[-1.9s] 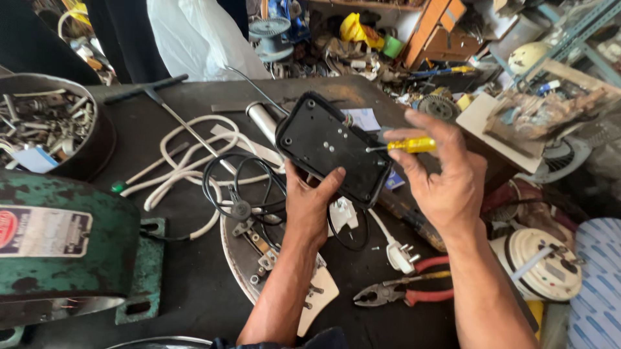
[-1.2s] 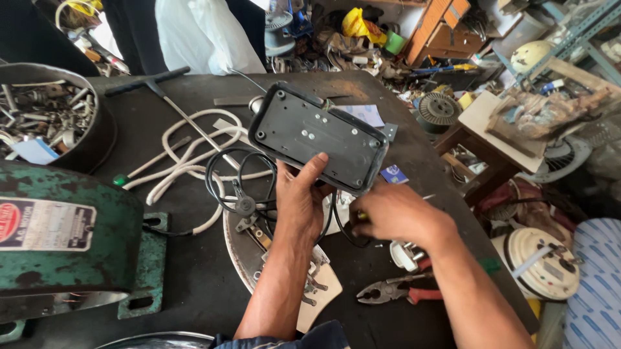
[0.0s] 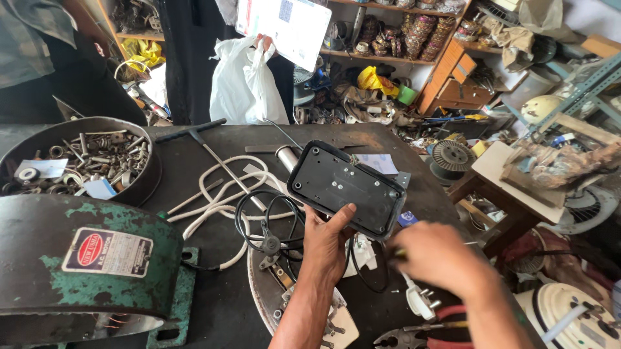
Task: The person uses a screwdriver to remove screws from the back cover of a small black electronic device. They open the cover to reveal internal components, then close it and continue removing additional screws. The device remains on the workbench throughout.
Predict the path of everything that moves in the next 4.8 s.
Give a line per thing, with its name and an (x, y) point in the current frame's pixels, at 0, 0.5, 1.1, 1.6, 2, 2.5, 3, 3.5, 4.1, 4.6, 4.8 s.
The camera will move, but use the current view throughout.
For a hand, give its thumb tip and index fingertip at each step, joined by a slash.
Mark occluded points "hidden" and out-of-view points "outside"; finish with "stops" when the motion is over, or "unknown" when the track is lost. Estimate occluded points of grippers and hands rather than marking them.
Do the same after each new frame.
black rectangular device: (345, 189) (358, 194) (347, 198) (346, 191) stops
yellow-handled screwdriver: (402, 253) (456, 212) (355, 206) (349, 202) (350, 201) (347, 207) (349, 210) (354, 203) (350, 206) (341, 204) (343, 200)
left hand: (352, 208)/(329, 185) (364, 214)/(336, 187) (357, 222)/(330, 187) (355, 214)/(332, 183) (356, 214)/(329, 185) (356, 212)/(333, 186) (359, 215)/(336, 190) (360, 219)/(336, 192) (357, 215)/(334, 186) stops
right hand: (398, 266)/(390, 248) (420, 196)/(420, 185) (333, 213)/(327, 199) (331, 204)/(325, 183) (330, 200)/(326, 184) (333, 203)/(326, 194) (335, 209)/(328, 196) (338, 207)/(337, 194) (331, 203)/(334, 192) (322, 198)/(339, 197) (321, 196)/(343, 197)

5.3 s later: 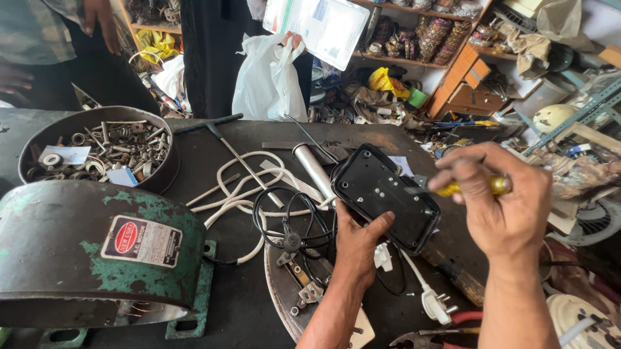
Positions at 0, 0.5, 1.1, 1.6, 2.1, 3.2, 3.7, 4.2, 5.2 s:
black rectangular device: (386, 198) (379, 197) (379, 196) (378, 198) (372, 192) (372, 193) (375, 194) (382, 197) (375, 215)
yellow-handled screwdriver: (461, 187) (402, 179) (396, 178) (391, 185) (390, 191) (393, 188) (403, 199) (406, 197) (399, 233)
left hand: (393, 216)/(361, 185) (391, 217)/(360, 184) (391, 216)/(360, 183) (389, 215)/(359, 184) (384, 211)/(358, 185) (382, 208)/(358, 182) (385, 211)/(356, 184) (392, 215)/(364, 189) (386, 239)/(355, 206)
right hand: (460, 161)/(445, 162) (396, 191)/(414, 152) (390, 187)/(402, 153) (375, 196)/(394, 160) (370, 198)/(404, 174) (381, 198)/(408, 159) (396, 211)/(402, 190) (409, 206)/(413, 191) (408, 248)/(391, 227)

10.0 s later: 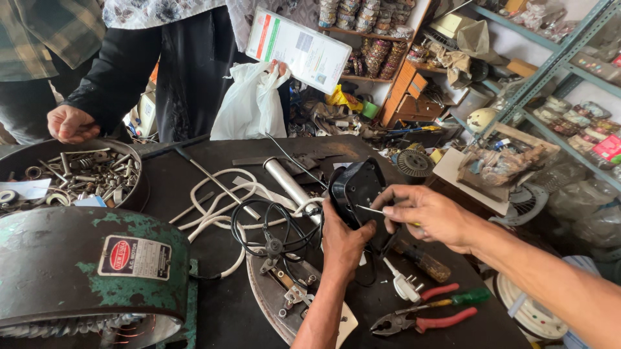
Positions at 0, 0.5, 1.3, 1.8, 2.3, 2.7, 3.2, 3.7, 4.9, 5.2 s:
black rectangular device: (361, 202) (360, 201) (339, 190) (347, 192) (352, 192) (352, 187) stops
yellow-handled screwdriver: (392, 215) (387, 212) (398, 279) (380, 262) (437, 193) (386, 148) (369, 152) (371, 155) (374, 158) (375, 159)
small silver screw: (384, 281) (384, 281) hidden hidden (411, 196) (362, 154) (355, 156) (360, 157) hidden hidden
left hand: (374, 225)/(341, 194) (372, 222)/(340, 193) (340, 201)/(323, 186) (351, 204)/(326, 182) (358, 202)/(330, 179) (360, 198)/(329, 174) stops
right hand: (384, 211)/(374, 209) (382, 209)/(367, 203) (393, 288)/(391, 272) (394, 287)/(387, 265) (415, 200)/(413, 188) (364, 159)/(369, 140) (359, 163)/(353, 123) (362, 162)/(356, 128) (354, 162)/(362, 153) (353, 161)/(363, 152)

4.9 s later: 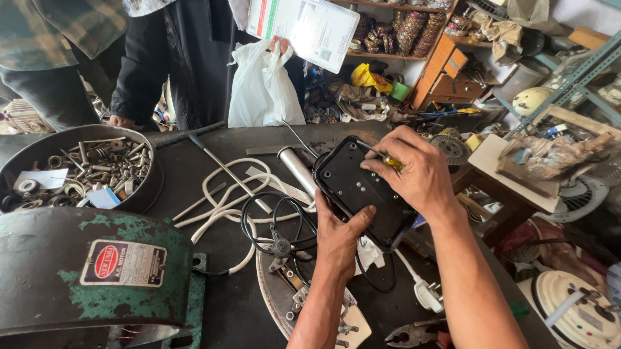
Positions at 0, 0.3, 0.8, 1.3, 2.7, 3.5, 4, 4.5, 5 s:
yellow-handled screwdriver: (389, 161) (390, 162) (390, 162) (396, 159) (397, 164) (394, 162) (395, 165) (420, 153) (398, 173)
left hand: (373, 210)/(339, 177) (374, 210)/(341, 177) (377, 212)/(345, 177) (386, 217)/(352, 179) (373, 208)/(350, 183) (373, 212)/(348, 185) (371, 212)/(345, 183) (365, 208)/(341, 181) (362, 207)/(337, 179)
right hand: (364, 164)/(375, 154) (362, 163)/(376, 153) (360, 165)/(382, 157) (365, 163)/(387, 154) (375, 168)/(381, 155) (369, 167)/(381, 155) (371, 169)/(374, 155) (393, 150)/(391, 139) (382, 175)/(386, 145)

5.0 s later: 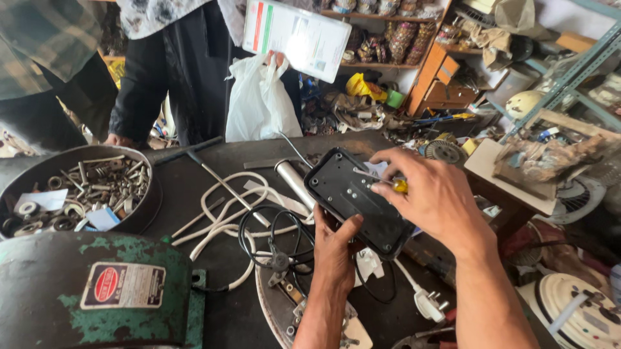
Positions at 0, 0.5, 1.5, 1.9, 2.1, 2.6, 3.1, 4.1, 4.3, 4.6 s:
yellow-handled screwdriver: (393, 183) (393, 187) (405, 189) (422, 152) (416, 153) (407, 155) (404, 154) (393, 155) stops
right hand: (377, 186)/(380, 157) (374, 197)/(376, 165) (391, 202)/(401, 170) (409, 161)/(420, 130) (402, 163)/(415, 138) (396, 164)/(406, 142) (390, 161)/(404, 137) (380, 163)/(393, 124) (375, 159)/(394, 124) (374, 163)/(389, 125)

